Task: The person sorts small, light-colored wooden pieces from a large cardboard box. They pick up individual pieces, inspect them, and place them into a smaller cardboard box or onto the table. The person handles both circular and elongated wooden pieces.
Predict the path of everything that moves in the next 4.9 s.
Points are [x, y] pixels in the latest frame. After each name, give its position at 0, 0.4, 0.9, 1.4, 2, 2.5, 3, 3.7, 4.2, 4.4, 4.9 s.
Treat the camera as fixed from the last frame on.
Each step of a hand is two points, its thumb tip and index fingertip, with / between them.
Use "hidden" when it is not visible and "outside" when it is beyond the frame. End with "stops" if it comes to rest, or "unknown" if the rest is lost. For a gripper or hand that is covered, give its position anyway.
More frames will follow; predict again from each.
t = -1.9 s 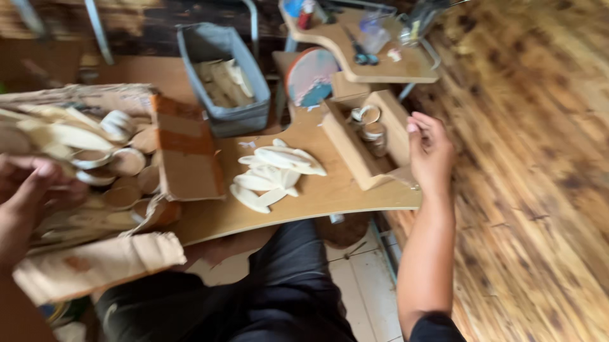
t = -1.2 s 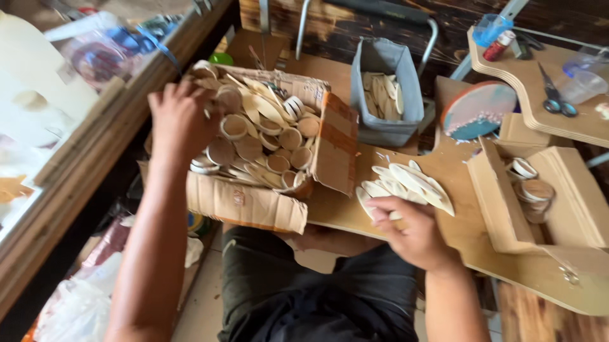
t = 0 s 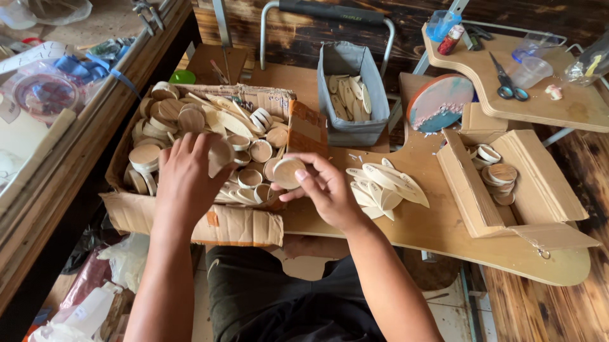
round wooden disc: [288, 173] [281, 181] [277, 188] [264, 173] [265, 183] [337, 191] [507, 205] stops
round wooden disc: hidden [188, 174] [188, 174] [188, 174] [188, 174] [188, 174] [188, 175] [187, 176] [213, 174] [216, 170] [265, 196]
left hand: [234, 174]/[220, 141] [267, 187]/[271, 165] [264, 197]/[272, 184] [243, 176]/[251, 173] [274, 187]/[262, 171] [246, 176]/[250, 185] [202, 179]/[206, 200] [195, 190]/[188, 162] [213, 178]/[212, 165] [209, 174]/[201, 158] [260, 202]/[256, 189]
right hand: [299, 175]/[283, 158] [286, 185]/[287, 171] [281, 198]/[286, 181] [286, 180]/[283, 157] [277, 192]/[280, 167] [353, 198]/[349, 182] [553, 191]/[544, 173] [328, 279]/[313, 268] [315, 246]/[302, 234] [309, 240]/[294, 230] [274, 199]/[270, 184]

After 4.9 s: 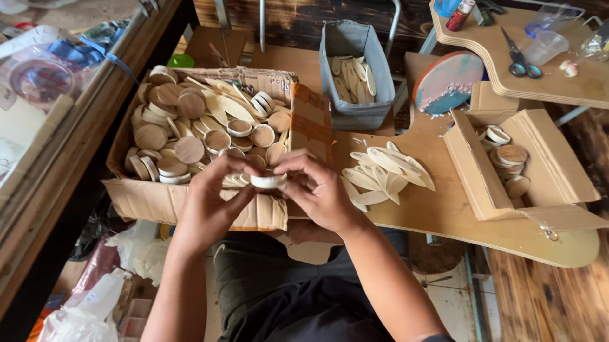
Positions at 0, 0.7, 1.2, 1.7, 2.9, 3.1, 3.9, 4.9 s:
round wooden disc: [268, 181] [292, 192] [467, 165] hidden [530, 199] [530, 199] hidden hidden
round wooden disc: [231, 156] [231, 156] [231, 156] hidden [288, 184] [300, 186] hidden hidden
round wooden disc: [217, 141] [217, 141] [217, 141] [217, 141] [217, 141] [217, 141] [196, 154] [312, 191]
left hand: [263, 187]/[258, 174] [282, 202]/[284, 183] [258, 178]/[266, 187] [216, 158]/[212, 152] [275, 191]/[263, 161] [279, 191]/[279, 170] [213, 154]/[190, 124] [302, 200]/[299, 192]
right hand: [277, 183]/[273, 168] [300, 198]/[307, 187] [474, 175]/[472, 161] [524, 167]/[529, 153] [302, 189]/[300, 175] [315, 190]/[314, 176] [547, 172]/[550, 151] [323, 204]/[319, 202]

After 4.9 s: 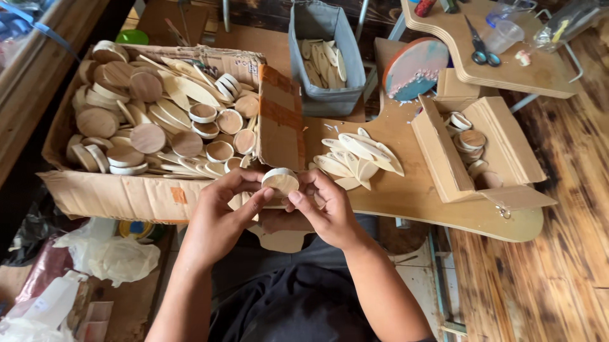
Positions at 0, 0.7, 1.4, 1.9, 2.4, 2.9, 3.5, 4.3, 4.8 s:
round wooden disc: [280, 181] [424, 158] hidden hidden hidden hidden hidden hidden hidden
round wooden disc: [147, 138] [147, 138] [152, 136] [162, 148] [232, 156] [291, 184] [310, 188] [469, 145] hidden
left hand: [269, 191]/[267, 183] [222, 167]/[229, 177] [163, 145]/[142, 134] [177, 163]/[157, 139] [250, 183]/[234, 141] [299, 211]/[295, 156] [309, 186]/[316, 172] [169, 164]/[161, 152] [191, 181]/[186, 169]
right hand: [292, 194]/[288, 192] [438, 177]/[438, 166] [446, 181]/[453, 169] [331, 220]/[324, 205] [301, 202]/[293, 183] [325, 189]/[312, 198] [323, 191]/[317, 200] [472, 152]/[476, 137] [312, 234]/[303, 221]

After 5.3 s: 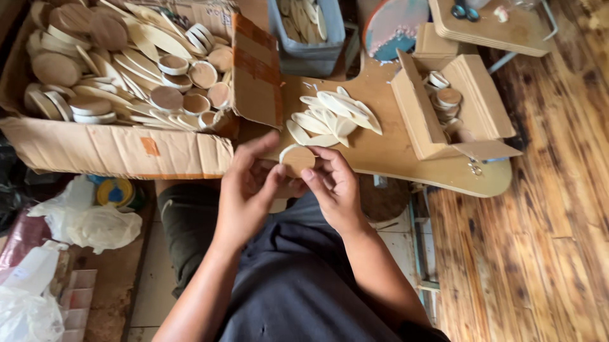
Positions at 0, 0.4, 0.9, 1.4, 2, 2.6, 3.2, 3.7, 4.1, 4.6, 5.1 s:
round wooden disc: [297, 161] [302, 181] [304, 181] [309, 191] [306, 193] [336, 173] hidden hidden hidden hidden hidden
round wooden disc: [167, 99] [167, 99] [167, 99] [167, 99] [167, 99] [167, 99] [163, 103] [197, 120] [307, 190] [313, 186] [495, 97]
left hand: [285, 172]/[282, 140] [293, 183]/[299, 173] [287, 186]/[295, 167] [298, 195]/[305, 188] [301, 190]/[303, 186] [313, 191]/[310, 165] [169, 103]/[146, 91] [197, 128]/[184, 113] [308, 195]/[302, 174] [311, 198]/[309, 186] [181, 141]/[181, 129]
right hand: [305, 172]/[305, 149] [317, 187]/[314, 162] [321, 190]/[319, 163] [322, 196]/[316, 169] [321, 197]/[317, 185] [357, 181]/[357, 176] [491, 137]/[497, 123] [376, 178]/[371, 167] [316, 192]/[313, 181] [321, 196]/[317, 186] [487, 112]/[499, 113]

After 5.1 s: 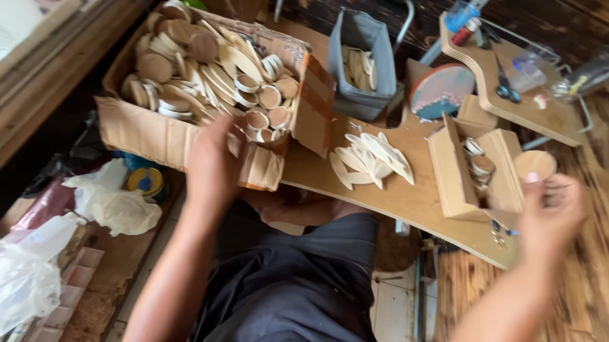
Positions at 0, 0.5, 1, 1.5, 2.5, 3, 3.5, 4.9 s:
elongated pale wooden piece: hidden hidden [240, 102] [290, 178] [378, 51] [375, 72] stops
left hand: [247, 140]/[251, 130] [184, 71]/[189, 74] [243, 112]/[235, 105] [297, 164]/[288, 140] [269, 137]/[271, 117] [198, 85]/[203, 80] [218, 87]/[209, 67] [273, 76]/[277, 66]
right hand: [526, 178]/[537, 182] [511, 175]/[524, 157] [376, 188]/[381, 171] [318, 180]/[315, 197] [388, 73]/[394, 62] [383, 118]/[378, 108] [388, 63]/[381, 56] [359, 61]/[357, 63]

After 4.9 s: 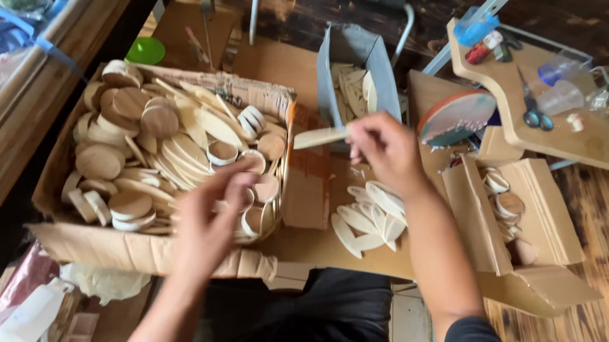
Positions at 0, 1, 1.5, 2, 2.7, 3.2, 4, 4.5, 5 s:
elongated pale wooden piece: [324, 137] [373, 114] stops
elongated pale wooden piece: [346, 236] [344, 239] [326, 246] [316, 277] [316, 277] [316, 277] [316, 277] [316, 277] hidden
elongated pale wooden piece: [358, 219] [358, 219] [339, 230] [348, 233] [332, 235] [312, 240] [315, 258] hidden hidden
elongated pale wooden piece: hidden [218, 134] [218, 134] [218, 134] [218, 134] [218, 134] [214, 157] [301, 244] [315, 262]
left hand: [245, 182]/[248, 161] [210, 189]/[214, 190] [197, 190]/[203, 188] [195, 191]/[198, 187] [172, 189]/[177, 187] [168, 184]/[171, 168] [210, 174]/[210, 150] [277, 262]/[281, 245] [290, 302]/[297, 289]
right hand: [354, 132]/[352, 132] [351, 249]/[356, 243] [334, 247]/[341, 232] [353, 248]/[354, 231] [336, 251]/[336, 247] [314, 258]/[313, 248] [324, 259]/[318, 244] [332, 256]/[324, 244] [340, 261]/[336, 259]

